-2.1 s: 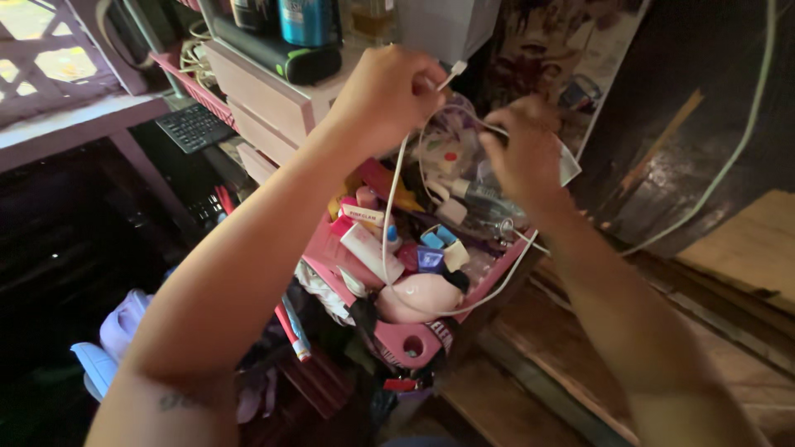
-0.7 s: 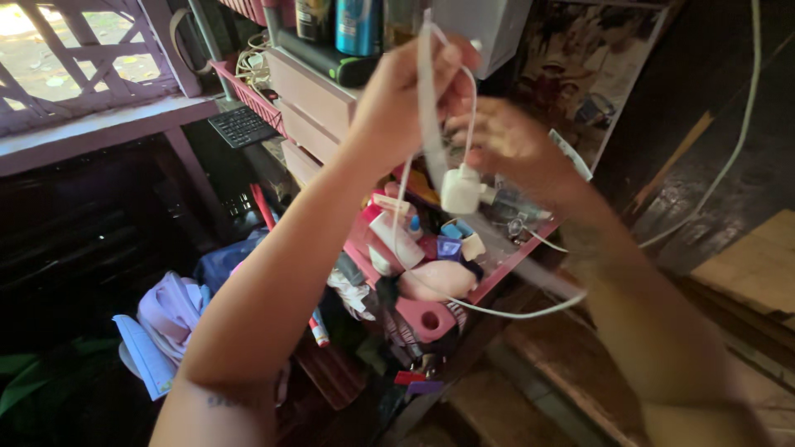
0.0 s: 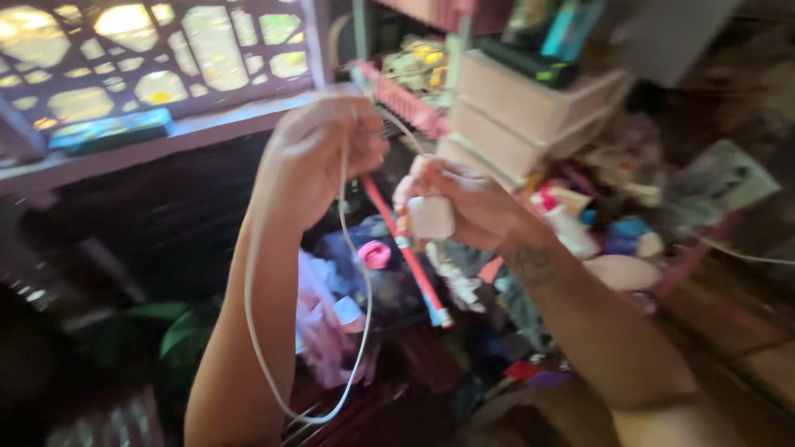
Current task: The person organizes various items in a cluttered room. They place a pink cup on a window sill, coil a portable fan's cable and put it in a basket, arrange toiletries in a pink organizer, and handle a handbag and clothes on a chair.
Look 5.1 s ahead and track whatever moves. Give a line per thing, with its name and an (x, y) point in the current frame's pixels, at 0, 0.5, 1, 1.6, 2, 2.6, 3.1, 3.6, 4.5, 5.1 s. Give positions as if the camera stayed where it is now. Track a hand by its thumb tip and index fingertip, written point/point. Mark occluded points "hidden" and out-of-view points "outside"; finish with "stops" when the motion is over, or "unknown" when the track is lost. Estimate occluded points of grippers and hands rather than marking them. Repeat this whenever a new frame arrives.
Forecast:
white charger with cable: (430, 217) (323, 319) (340, 297) (360, 297) (317, 327) (371, 272) (340, 387) (374, 309) (352, 374) (411, 366)
left hand: (338, 120)/(360, 106) (316, 320)/(325, 296) (324, 376)/(328, 364) (328, 369)/(338, 354) (315, 355)/(310, 345) (350, 389)/(362, 371) (320, 342)/(323, 332) (350, 392)/(354, 380) (338, 348)/(346, 338) (397, 338)/(402, 341)
right hand: (436, 166)/(421, 192) (323, 288)/(303, 290) (330, 304)/(333, 275) (372, 289)/(346, 266) (321, 329)/(307, 336) (383, 263)/(370, 252) (325, 375)/(318, 382) (351, 323)/(350, 314) (342, 362)/(340, 358) (413, 344)/(408, 340)

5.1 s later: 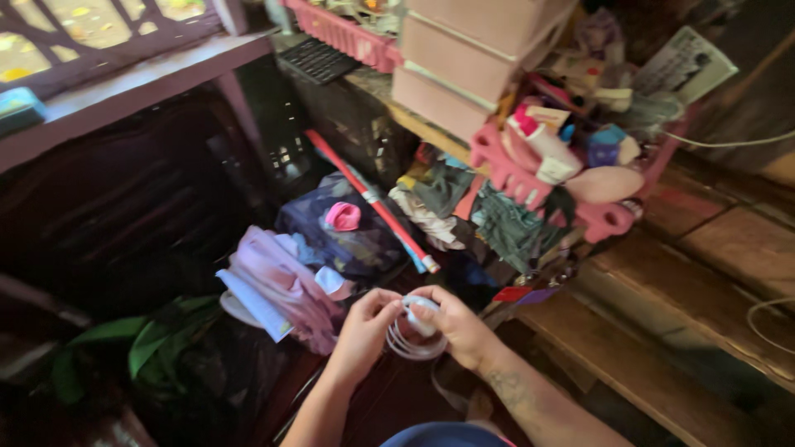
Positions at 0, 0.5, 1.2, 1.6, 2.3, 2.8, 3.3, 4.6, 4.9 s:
white charger with cable: (420, 323) (539, 239) (579, 80) (416, 72) outside (367, 7) hidden hidden hidden
left hand: (399, 299)/(404, 301) (511, 224)/(516, 207) (538, 92)/(531, 72) (388, 72)/(387, 61) outside outside outside (591, 74)/(585, 63) (557, 87)/(566, 74)
right hand: (419, 301)/(410, 297) (554, 223)/(528, 213) (609, 81)/(592, 34) (431, 79)/(416, 61) outside (385, 21)/(387, 21) outside (672, 39)/(667, 28) (629, 89)/(624, 77)

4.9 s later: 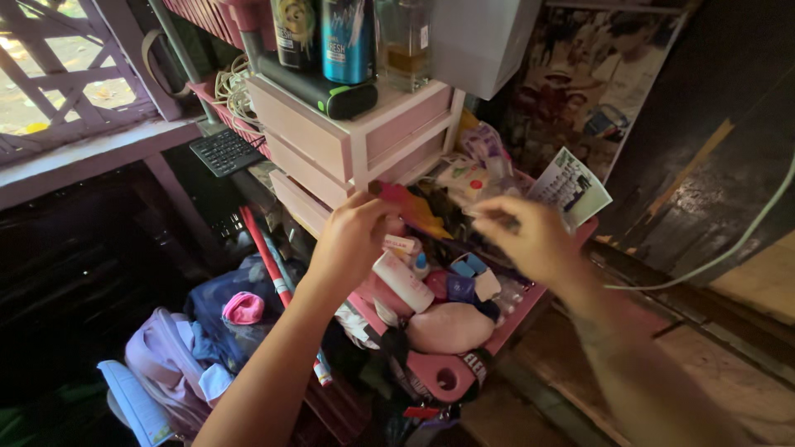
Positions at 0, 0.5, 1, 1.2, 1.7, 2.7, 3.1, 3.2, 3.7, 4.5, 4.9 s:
pink and yellow silicone mat: (412, 209) (416, 202) (458, 183) (481, 180) (537, 126) (553, 177) stops
purple comb: hidden hidden hidden (487, 245) (487, 245) hidden hidden hidden (432, 226) (371, 78) (295, 80)
left hand: (390, 221)/(400, 207) (407, 212)/(409, 192) (434, 180)/(434, 171) (452, 160)/(454, 153) (484, 130)/(487, 94) (516, 153)/(520, 155) (463, 176)/(489, 172) (436, 190)/(458, 185) (406, 216)/(414, 217) (284, 52)/(286, 29) (236, 61)/(233, 45)
right hand: (478, 225)/(479, 209) (426, 224)/(438, 216) (478, 202)/(480, 191) (512, 165)/(523, 135) (574, 119)/(590, 120) (592, 186)/(583, 174) (505, 209)/(504, 197) (470, 224)/(473, 213) (448, 240)/(449, 225) (468, 132)/(468, 112) (390, 128)/(387, 108)

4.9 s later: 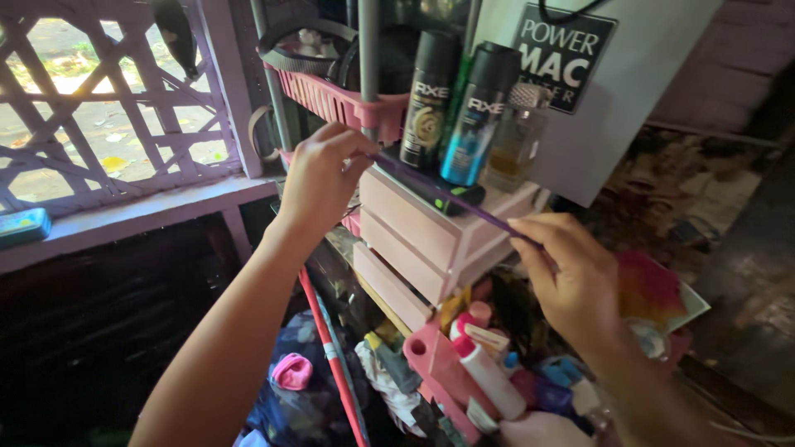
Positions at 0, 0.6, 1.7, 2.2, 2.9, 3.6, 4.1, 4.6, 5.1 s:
purple comb: (447, 195) (439, 185) (450, 186) (451, 183) (456, 182) (439, 176) stops
white bottle with pink cap: (489, 377) (489, 377) (489, 377) (489, 377) (489, 377) (489, 377) (475, 353) (526, 293) (552, 305)
left hand: (371, 161)/(373, 149) (370, 174)/(370, 158) (413, 142)/(403, 102) (393, 175)/(401, 159) (405, 184)/(405, 154) (462, 350)/(461, 329) (465, 337)/(469, 315) (530, 292)/(543, 273) (517, 305)/(522, 299)
right hand: (516, 238)/(518, 222) (510, 214)/(510, 200) (484, 212)/(494, 197) (494, 206)/(502, 194) (523, 206)/(532, 186) (495, 351)/(493, 338) (497, 358)/(496, 344) (555, 325)/(559, 293) (547, 309)/(567, 279)

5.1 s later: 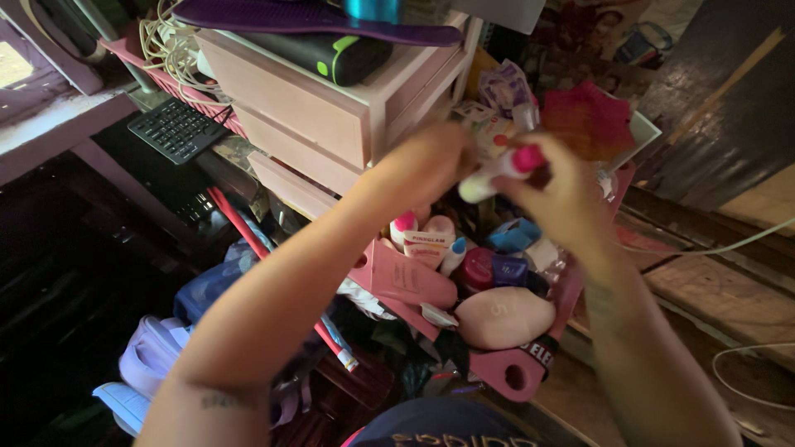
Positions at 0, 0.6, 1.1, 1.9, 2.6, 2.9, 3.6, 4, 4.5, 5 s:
white bottle with pink cap: (499, 174) (541, 178) (542, 172) (498, 187) (448, 188) (446, 187) (439, 179) stops
pale pink oval case: (504, 318) (504, 318) (504, 318) (504, 318) (504, 318) (504, 318) (504, 318) (504, 318) (484, 308) (463, 298)
dark blue tube: (511, 271) (511, 271) (511, 271) (511, 271) (511, 271) (511, 271) (511, 271) (511, 271) (513, 268) (532, 279)
left hand: (460, 183)/(465, 174) (441, 203)/(443, 200) (429, 207)/(435, 200) (422, 200)/(431, 176) (411, 213)/(422, 185) (414, 207)/(424, 180) (465, 244)/(463, 233) (496, 266)/(493, 265) (547, 343)/(568, 321) (465, 295)/(482, 244)
right hand: (494, 180)/(513, 137) (543, 182)/(576, 130) (544, 176)/(576, 127) (499, 197)/(518, 152) (453, 195)/(444, 149) (452, 194)/(439, 147) (583, 215)/(582, 197) (528, 275)/(529, 252) (524, 270)/(519, 259) (561, 274)/(561, 263)

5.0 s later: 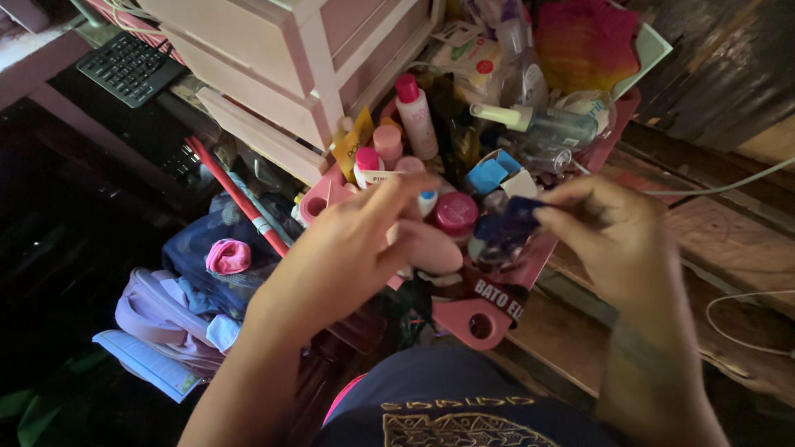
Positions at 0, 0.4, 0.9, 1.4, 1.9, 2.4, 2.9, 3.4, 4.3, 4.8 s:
pale pink oval case: (425, 247) (432, 241) (465, 241) (465, 241) (465, 237) (465, 237) hidden hidden hidden hidden
dark blue tube: (507, 226) (496, 242) (507, 239) (508, 239) (514, 238) (514, 238) hidden hidden hidden hidden
black lanyard with tags: (453, 296) (453, 296) (453, 296) (453, 296) (453, 296) (453, 296) (453, 296) (453, 296) (388, 401) (383, 391)
left hand: (420, 244)/(437, 184) (423, 238)/(430, 174) (461, 229)/(481, 181) (475, 225)/(498, 177) (381, 324)/(366, 300) outside outside (371, 417)/(368, 407) (373, 373)/(376, 372) (363, 406)/(370, 397)
right hand: (540, 220)/(540, 208) (522, 233)/(525, 223) (533, 233)/(540, 221) (536, 234)/(545, 211) (561, 288)/(565, 280) (442, 438)/(441, 437) (398, 433)/(396, 422) (388, 389)/(388, 380) (374, 383)/(373, 375) (388, 403)/(387, 398)

